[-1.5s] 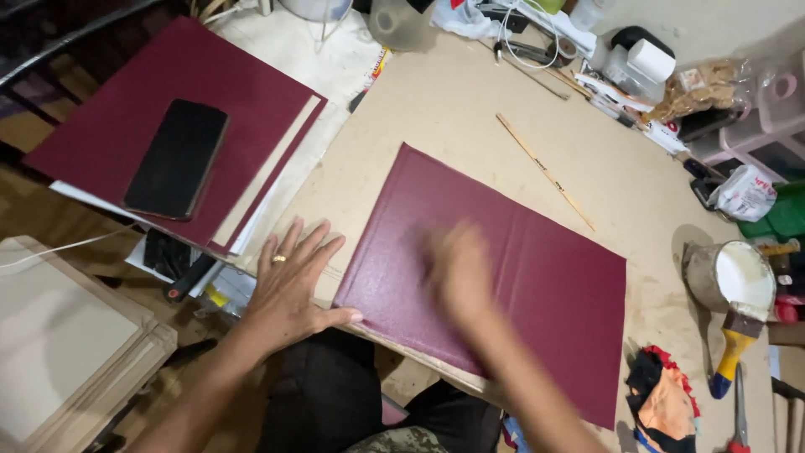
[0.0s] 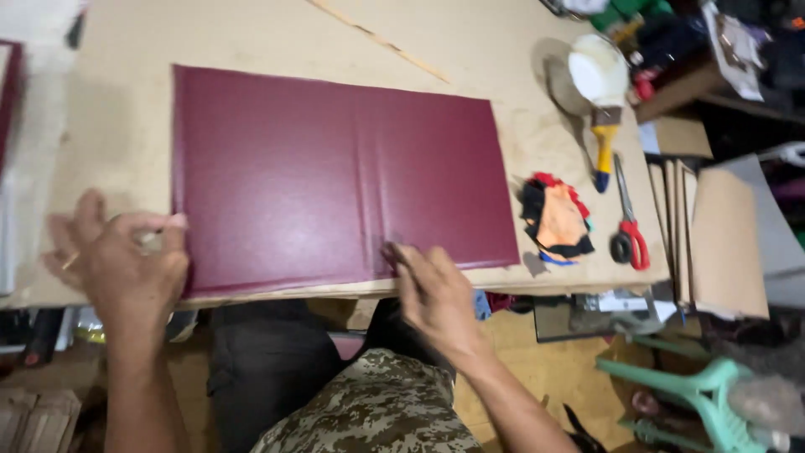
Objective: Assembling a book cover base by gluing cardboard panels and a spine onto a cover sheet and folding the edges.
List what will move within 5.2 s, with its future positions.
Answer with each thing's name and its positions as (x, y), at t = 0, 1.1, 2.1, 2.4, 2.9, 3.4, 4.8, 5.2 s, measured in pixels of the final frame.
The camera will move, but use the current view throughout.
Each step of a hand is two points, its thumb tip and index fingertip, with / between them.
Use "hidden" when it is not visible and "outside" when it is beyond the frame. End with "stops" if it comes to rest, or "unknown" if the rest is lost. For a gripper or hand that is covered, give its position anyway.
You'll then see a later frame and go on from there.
maroon book cover with spine creases: (352, 182) (352, 182) (355, 168) (332, 178) (323, 181) (338, 180) (323, 188) (332, 188)
small dark rubbing tool: (391, 253) (348, 239) (377, 214) (422, 246) (487, 198) (440, 210) (436, 232) (469, 114)
left hand: (175, 242)/(174, 240) (180, 194)/(168, 203) (177, 213)/(166, 207) (145, 223)/(134, 228) (138, 218)/(121, 220) (351, 244)/(314, 180) (353, 131)/(340, 97) (351, 122)/(344, 91)
right hand: (404, 268)/(392, 248) (358, 252)/(340, 245) (373, 208)/(396, 228) (424, 271)/(422, 244) (496, 209)/(484, 188) (462, 230)/(440, 203) (451, 252)/(437, 234) (480, 124)/(474, 118)

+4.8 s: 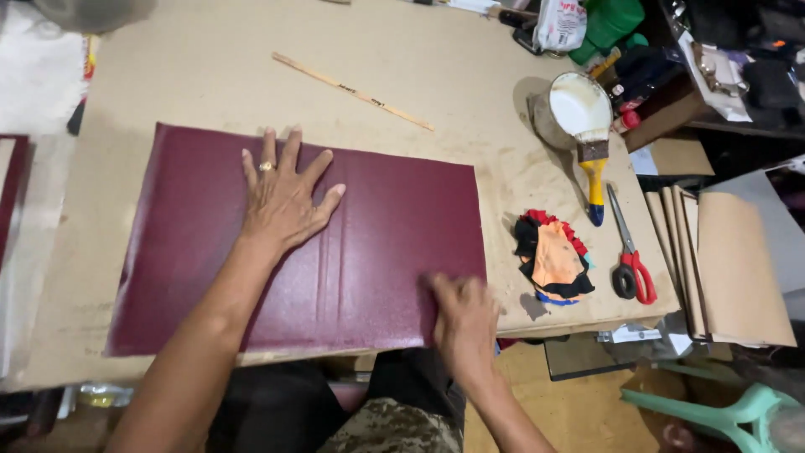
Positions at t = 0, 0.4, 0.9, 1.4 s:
maroon book cover with spine creases: (314, 245) (324, 246) (324, 244) (332, 248)
small dark rubbing tool: (429, 283) (457, 162) (445, 141) (348, 165)
left hand: (340, 191)/(328, 158) (338, 183)/(330, 153) (325, 180)/(317, 149) (297, 190)/(301, 144)
right hand: (445, 303)/(430, 285) (468, 170)/(462, 165) (456, 150)/(449, 153) (365, 174)/(358, 175)

